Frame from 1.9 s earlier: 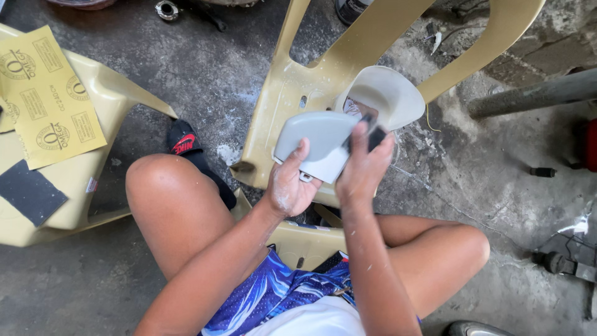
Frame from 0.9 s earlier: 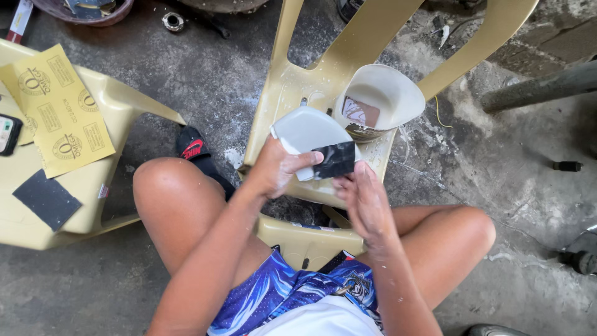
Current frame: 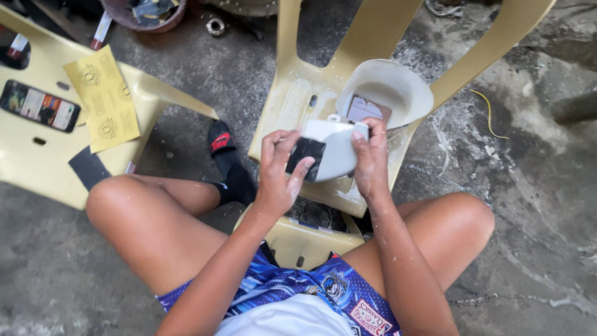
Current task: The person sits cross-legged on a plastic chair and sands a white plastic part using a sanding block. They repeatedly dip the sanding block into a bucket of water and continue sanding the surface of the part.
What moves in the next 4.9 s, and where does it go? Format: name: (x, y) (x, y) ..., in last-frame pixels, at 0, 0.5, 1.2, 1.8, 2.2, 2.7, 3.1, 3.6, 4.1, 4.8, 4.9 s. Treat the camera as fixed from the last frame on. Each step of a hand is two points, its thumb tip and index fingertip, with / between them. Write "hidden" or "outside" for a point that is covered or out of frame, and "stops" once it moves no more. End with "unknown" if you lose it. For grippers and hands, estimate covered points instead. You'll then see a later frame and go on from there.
white-grey plastic part: (331, 149) (335, 151) (330, 152) (333, 157) (309, 145) (331, 157) (333, 160) (333, 161) (304, 148) (323, 175) (318, 176)
small black sandpaper piece: (306, 158) (308, 129) (302, 149) (305, 123) (326, 136) (303, 125) (303, 123) (305, 130) (330, 145) (301, 142) (291, 153)
left hand: (313, 162)/(304, 131) (341, 179)/(326, 127) (343, 215)/(319, 145) (351, 194)/(322, 120) (348, 217)/(333, 134) (355, 206)/(329, 127) (360, 200)/(328, 124) (353, 212)/(331, 136) (368, 218)/(344, 136) (309, 166)/(318, 138) (300, 164)/(305, 128)
right hand: (355, 133)/(359, 126) (366, 135)/(358, 149) (366, 140)/(351, 147) (373, 136)/(353, 155) (378, 143)/(351, 161) (384, 150)/(355, 163) (380, 150)/(350, 162) (391, 151)/(358, 161) (382, 154)/(355, 165) (393, 150)/(353, 167) (397, 150)/(356, 169)

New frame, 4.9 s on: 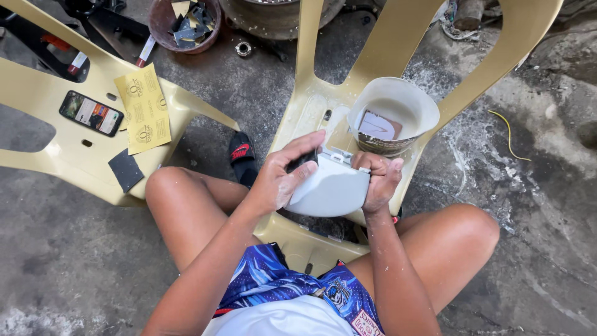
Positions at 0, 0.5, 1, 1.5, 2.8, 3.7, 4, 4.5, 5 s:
white-grey plastic part: (329, 185) (330, 185) (340, 178) (341, 179) (337, 174) (333, 168) (336, 178) (326, 160) (320, 155)
small black sandpaper piece: (304, 161) (289, 143) (307, 176) (313, 180) (312, 158) (318, 180) (318, 158) (299, 178) (306, 194)
left hand: (313, 171)/(318, 139) (304, 162)/(301, 135) (322, 196)/(316, 169) (323, 190)/(312, 167) (314, 160)/(306, 158) (326, 188)/(310, 160) (327, 161)/(306, 136) (309, 182)/(291, 162) (304, 186)/(302, 177)
right hand: (407, 162)/(367, 180) (400, 156)/(367, 180) (403, 142)/(369, 158) (355, 152)/(369, 165) (360, 150)/(367, 166) (354, 152)/(361, 167) (351, 159)/(358, 174) (363, 158)/(360, 176) (340, 172)/(319, 173)

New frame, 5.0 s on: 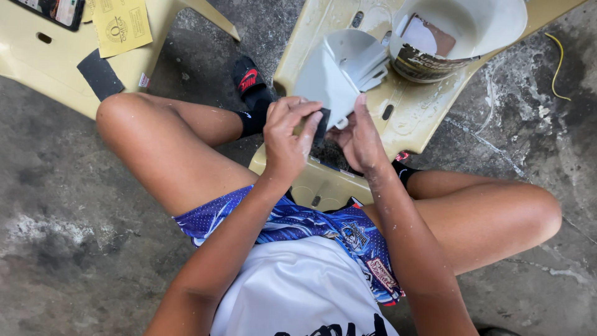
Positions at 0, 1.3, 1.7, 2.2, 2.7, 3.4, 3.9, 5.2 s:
white-grey plastic part: (338, 77) (342, 84) (346, 85) (345, 80) (345, 91) (349, 84) (343, 93) (348, 92)
small black sandpaper piece: (320, 123) (335, 121) (335, 124) (335, 129) (337, 127) (339, 125) (318, 89) (325, 106)
left hand: (318, 114)/(316, 103) (334, 91)/(326, 91) (339, 80)/(329, 83) (345, 86)/(335, 87) (334, 76)/(326, 79) (340, 93)/(333, 93) (333, 86)/(326, 84) (336, 89)/(332, 88)
right hand: (360, 99)/(334, 98) (368, 113)/(333, 109) (364, 116)/(327, 103) (379, 113)/(333, 96) (372, 117)/(338, 103) (380, 111)/(349, 108) (375, 103)/(351, 118) (375, 112)/(349, 117)

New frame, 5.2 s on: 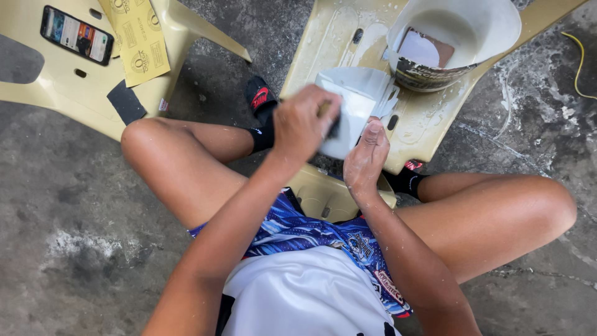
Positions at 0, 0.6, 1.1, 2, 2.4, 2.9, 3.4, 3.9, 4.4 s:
white-grey plastic part: (353, 105) (350, 98) (352, 104) (343, 111) (342, 110) (341, 113) (341, 108) stops
small black sandpaper piece: (330, 119) (336, 136) (329, 128) (310, 120) (310, 122) (303, 115) (317, 136) (320, 143) (322, 139)
left hand: (340, 103)/(336, 103) (335, 106)/(330, 105) (334, 107)/(331, 106) (318, 109)/(314, 109) (321, 112)/(315, 112) (309, 103)/(304, 102) (317, 114)/(314, 112) stops
right hand: (379, 123)/(356, 129) (376, 127)/(354, 133) (365, 123)/(351, 135) (354, 128)/(345, 148) (352, 129)/(343, 149) (346, 133)/(338, 151) (349, 131)/(339, 147) (352, 129)/(341, 147) (355, 129)/(343, 147)

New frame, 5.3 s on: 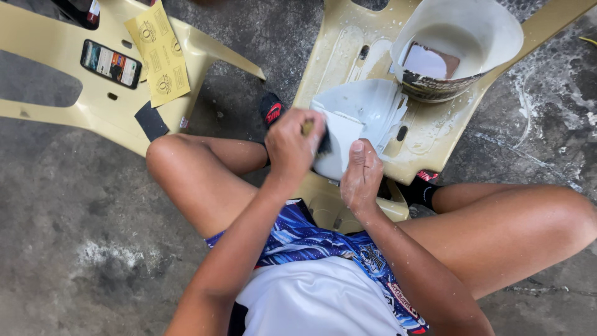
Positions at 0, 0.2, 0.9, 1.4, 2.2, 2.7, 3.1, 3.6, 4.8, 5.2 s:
small black sandpaper piece: (319, 136) (327, 144) (313, 128) (315, 131) (320, 129) (319, 135) (319, 143) (340, 159) (346, 153) (340, 151)
left hand: (325, 121)/(321, 122) (329, 123)/(324, 122) (318, 115)/(315, 115) (320, 115)/(315, 116) (326, 114)/(321, 114) (321, 119)/(316, 118) (325, 127)/(320, 127) (340, 134)/(335, 133) (342, 125)/(338, 126) (339, 126)/(334, 127)
right hand: (360, 140)/(351, 160) (363, 139)/(353, 159) (367, 142)/(346, 152) (367, 150)/(342, 149) (375, 151)/(346, 142) (362, 167)/(339, 150) (367, 164)/(343, 148) (377, 162)/(352, 145) (377, 138)/(360, 154) (379, 140)/(361, 155)

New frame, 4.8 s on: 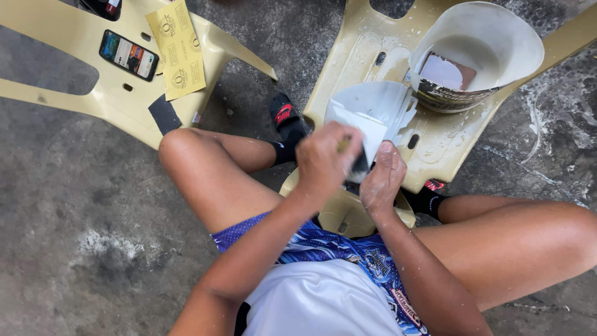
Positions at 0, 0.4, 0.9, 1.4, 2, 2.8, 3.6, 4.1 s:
small black sandpaper piece: (356, 157) (351, 155) (356, 165) (335, 130) (354, 168) (358, 170) (358, 172) (342, 146)
left hand: (355, 129)/(350, 130) (352, 130)/(346, 130) (358, 135)/(353, 134) (346, 122)/(341, 122) (351, 135)/(345, 135) (356, 138)/(349, 138) (357, 138)/(350, 138) (353, 127)/(346, 129)
right hand: (388, 144)/(369, 159) (390, 146)/(370, 160) (406, 148)/(372, 150) (392, 145)/(371, 158) (395, 149)/(372, 160) (403, 153)/(367, 155) stops

